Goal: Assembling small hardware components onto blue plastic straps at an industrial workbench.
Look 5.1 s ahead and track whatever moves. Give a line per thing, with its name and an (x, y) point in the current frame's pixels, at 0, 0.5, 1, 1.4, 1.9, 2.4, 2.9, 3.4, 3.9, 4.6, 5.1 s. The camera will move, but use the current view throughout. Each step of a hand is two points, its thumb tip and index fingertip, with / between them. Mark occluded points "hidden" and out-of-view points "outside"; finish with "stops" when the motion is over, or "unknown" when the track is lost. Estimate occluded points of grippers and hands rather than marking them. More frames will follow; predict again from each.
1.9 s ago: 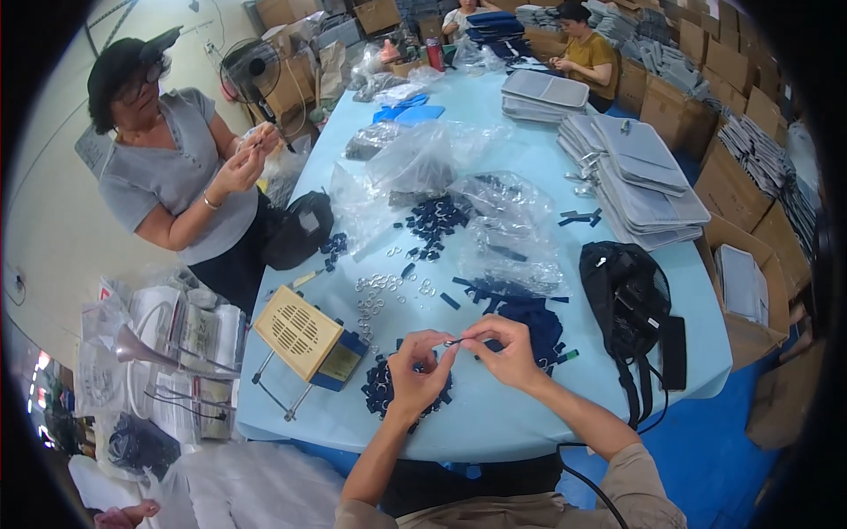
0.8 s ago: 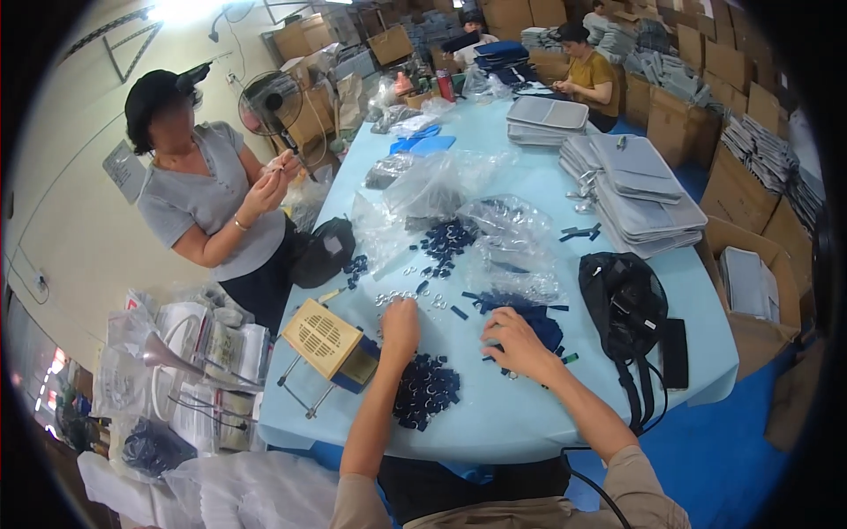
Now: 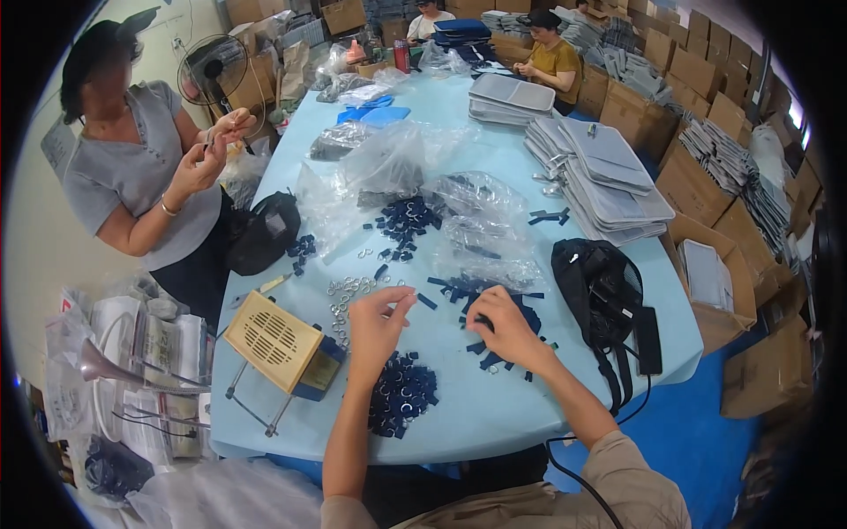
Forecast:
short navy strap: hidden (460, 305) (455, 312) (457, 317) (455, 322) (456, 323) (459, 319) (426, 356) (246, 419) (255, 412) (254, 410)
small metal D-ring: (413, 294) (445, 310) (446, 309) (453, 316) (451, 321) (451, 322) (455, 319) hidden hidden hidden hidden
left hand: (410, 298)/(408, 290) (444, 313)/(444, 310) (440, 308)/(445, 305) (449, 317)/(453, 314) (449, 323)/(441, 318) (449, 325)/(446, 318) (457, 320)/(448, 313) (420, 359)/(407, 362) (245, 424)/(238, 431) (251, 416)/(244, 423) (249, 417)/(241, 422)
right hand: (475, 332)/(473, 326) (471, 310)/(467, 298) (467, 320)/(464, 309) (466, 323)/(465, 311) (459, 332)/(460, 316) (463, 329)/(461, 320) (466, 326)/(466, 318) (463, 334)/(466, 331) (451, 332)/(453, 330) stops

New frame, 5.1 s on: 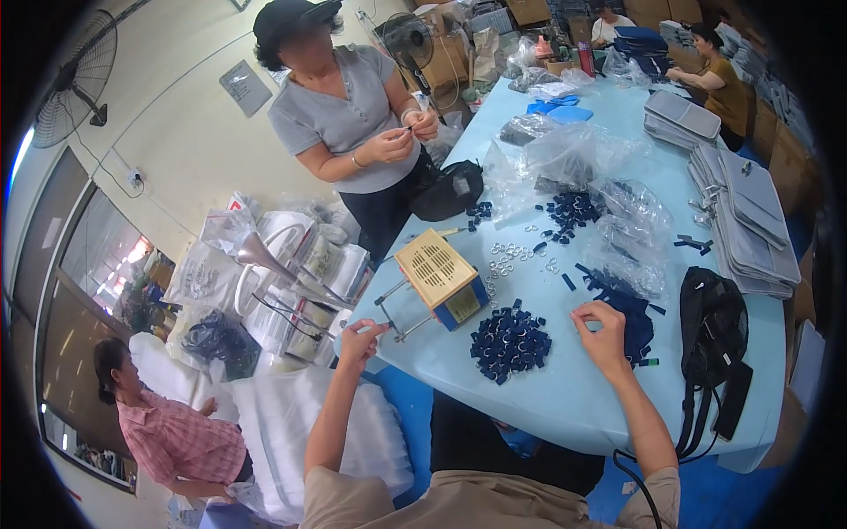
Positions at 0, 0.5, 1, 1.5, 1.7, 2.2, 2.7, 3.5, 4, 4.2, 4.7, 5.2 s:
short navy strap: (390, 324) (409, 323) (533, 345) (533, 342) (535, 342) hidden hidden hidden hidden hidden hidden hidden
left hand: (383, 328)/(374, 329) (403, 327)/(390, 332) (533, 351)/(522, 353) (530, 350)/(522, 351) (531, 349)/(527, 345) (509, 329)/(510, 318) (525, 261)/(527, 262) (566, 293)/(564, 287) (563, 299)/(559, 291) (563, 303)/(561, 295) (563, 306)/(564, 299) (570, 308)/(570, 304)
right hand: (577, 315)/(578, 313) (570, 323)/(574, 321) (541, 354)/(537, 339) (541, 348)/(538, 341) (539, 349)/(537, 339) (572, 320)/(576, 302) (597, 311)/(596, 308) (585, 306)/(586, 297) (585, 310)/(586, 301) (583, 311)/(585, 302) stops

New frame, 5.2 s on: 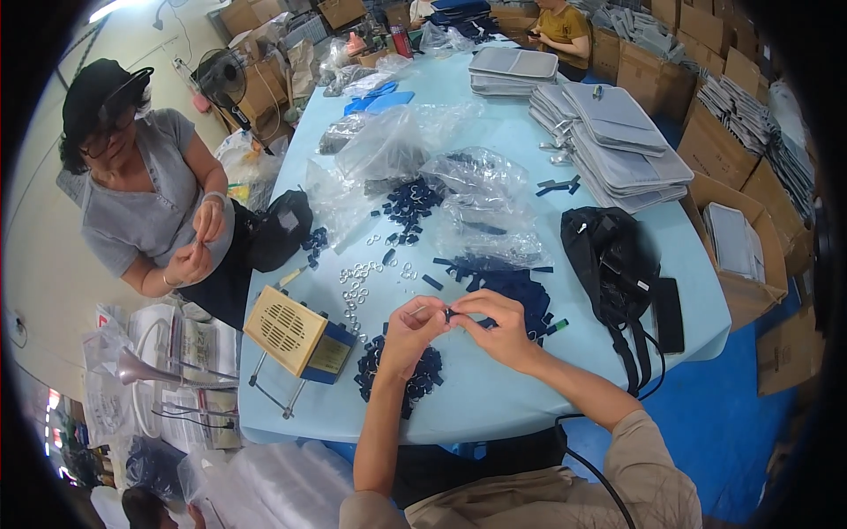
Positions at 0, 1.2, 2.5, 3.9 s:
short navy strap: (449, 313) (444, 311) (263, 414) (269, 392)
left hand: (444, 313)/(442, 308) (443, 315)/(436, 309) (264, 418)/(257, 422) (264, 395)/(257, 397)
right hand: (460, 317)/(457, 305) (457, 321)/(454, 314) (449, 327)/(453, 323) (447, 327)/(453, 326)

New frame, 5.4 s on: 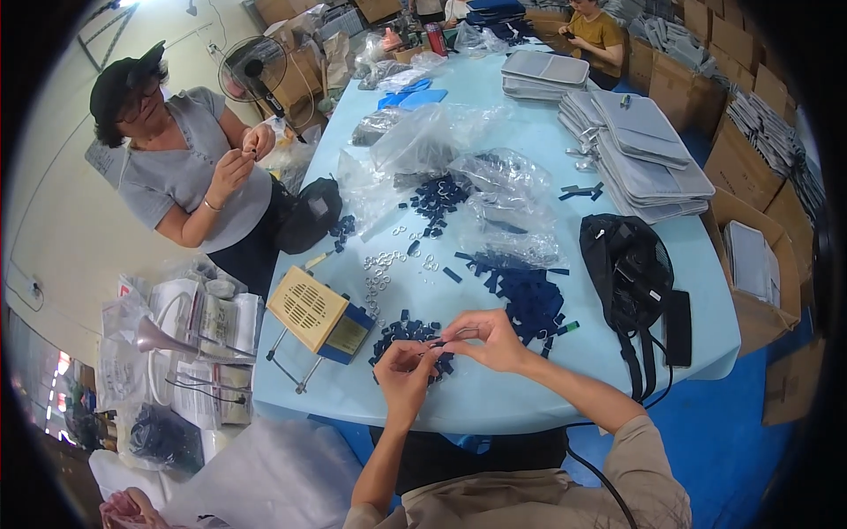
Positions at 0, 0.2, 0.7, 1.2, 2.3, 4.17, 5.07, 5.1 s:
small metal D-ring: hidden hidden hidden hidden (451, 257) (479, 267) stops
left hand: (437, 349)/(425, 350) (436, 349)/(425, 351) (441, 350)/(433, 349) (418, 364)/(414, 354) (451, 264)/(448, 257) (468, 271)/(469, 264) stops
right hand: (451, 349)/(445, 337) (449, 347)/(445, 338) (450, 342)/(444, 329) (449, 344)/(442, 332) (506, 286)/(502, 281) stops

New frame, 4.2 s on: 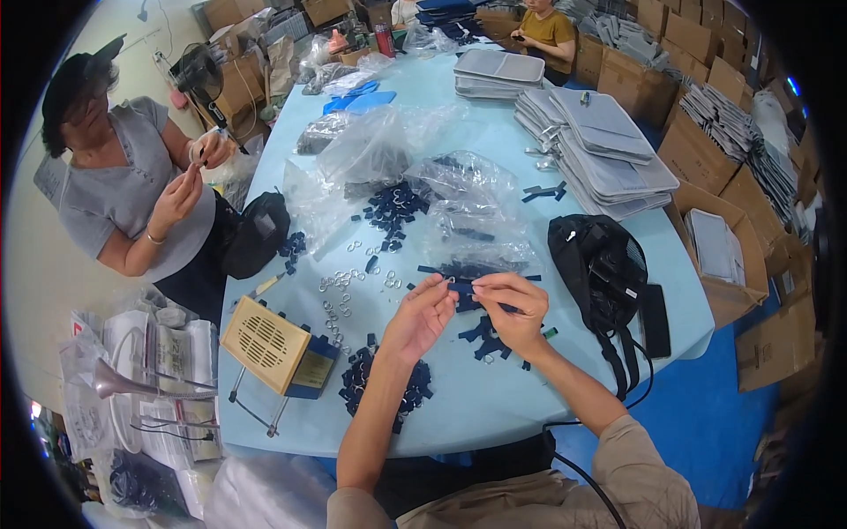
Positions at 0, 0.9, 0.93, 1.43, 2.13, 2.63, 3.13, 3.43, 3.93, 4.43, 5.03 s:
short navy strap: (462, 282) (464, 283) (463, 282) (479, 285) (475, 289) (473, 296) (467, 300) (451, 293) (470, 282) (462, 287) (458, 277)
small metal D-ring: (450, 280) (451, 284) (452, 285) (469, 283) (472, 290) (470, 296) (464, 294) hidden hidden hidden hidden
left hand: (439, 286)/(438, 278) (442, 286)/(445, 275) (442, 285)/(445, 275) (456, 286)/(462, 273) (461, 289)/(466, 280) (468, 302)/(464, 296) (460, 298)/(453, 295) (455, 302)/(450, 296) (458, 281)/(452, 278) (458, 285)/(454, 281) outside
right hand: (480, 294)/(479, 289) (486, 293)/(484, 291) (486, 293)/(484, 291) (495, 289)/(492, 288) (490, 296)/(479, 293) (486, 299)/(479, 291) (472, 323)/(473, 290) (455, 309)/(454, 286) (474, 293)/(469, 276) (467, 292)/(464, 280) (460, 283)/(460, 274)

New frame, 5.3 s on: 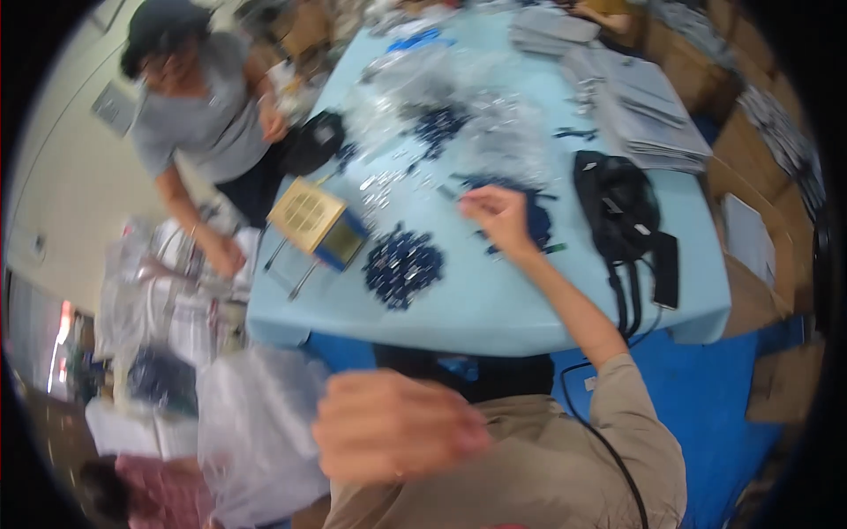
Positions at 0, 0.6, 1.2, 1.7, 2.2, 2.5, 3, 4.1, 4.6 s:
short navy strap: (463, 201) (457, 208) (456, 214) (461, 208) (446, 218) (282, 315) (272, 297) (272, 297) (313, 282)
left hand: (454, 435)/(458, 420) (450, 204)/(452, 202) (448, 217)/(450, 210) (458, 214)/(461, 205) (441, 222)/(440, 213) (279, 319)/(275, 317) (267, 300)/(265, 301) (269, 299)/(264, 299) (313, 285)/(306, 288)
right hand: (464, 207)/(464, 199) (458, 213)/(460, 207) (458, 222)/(464, 217) (466, 213)/(469, 208) (459, 217)/(459, 212) (454, 225)/(451, 222) (458, 221)/(456, 217) (456, 221)/(455, 219) (442, 240)/(437, 231)

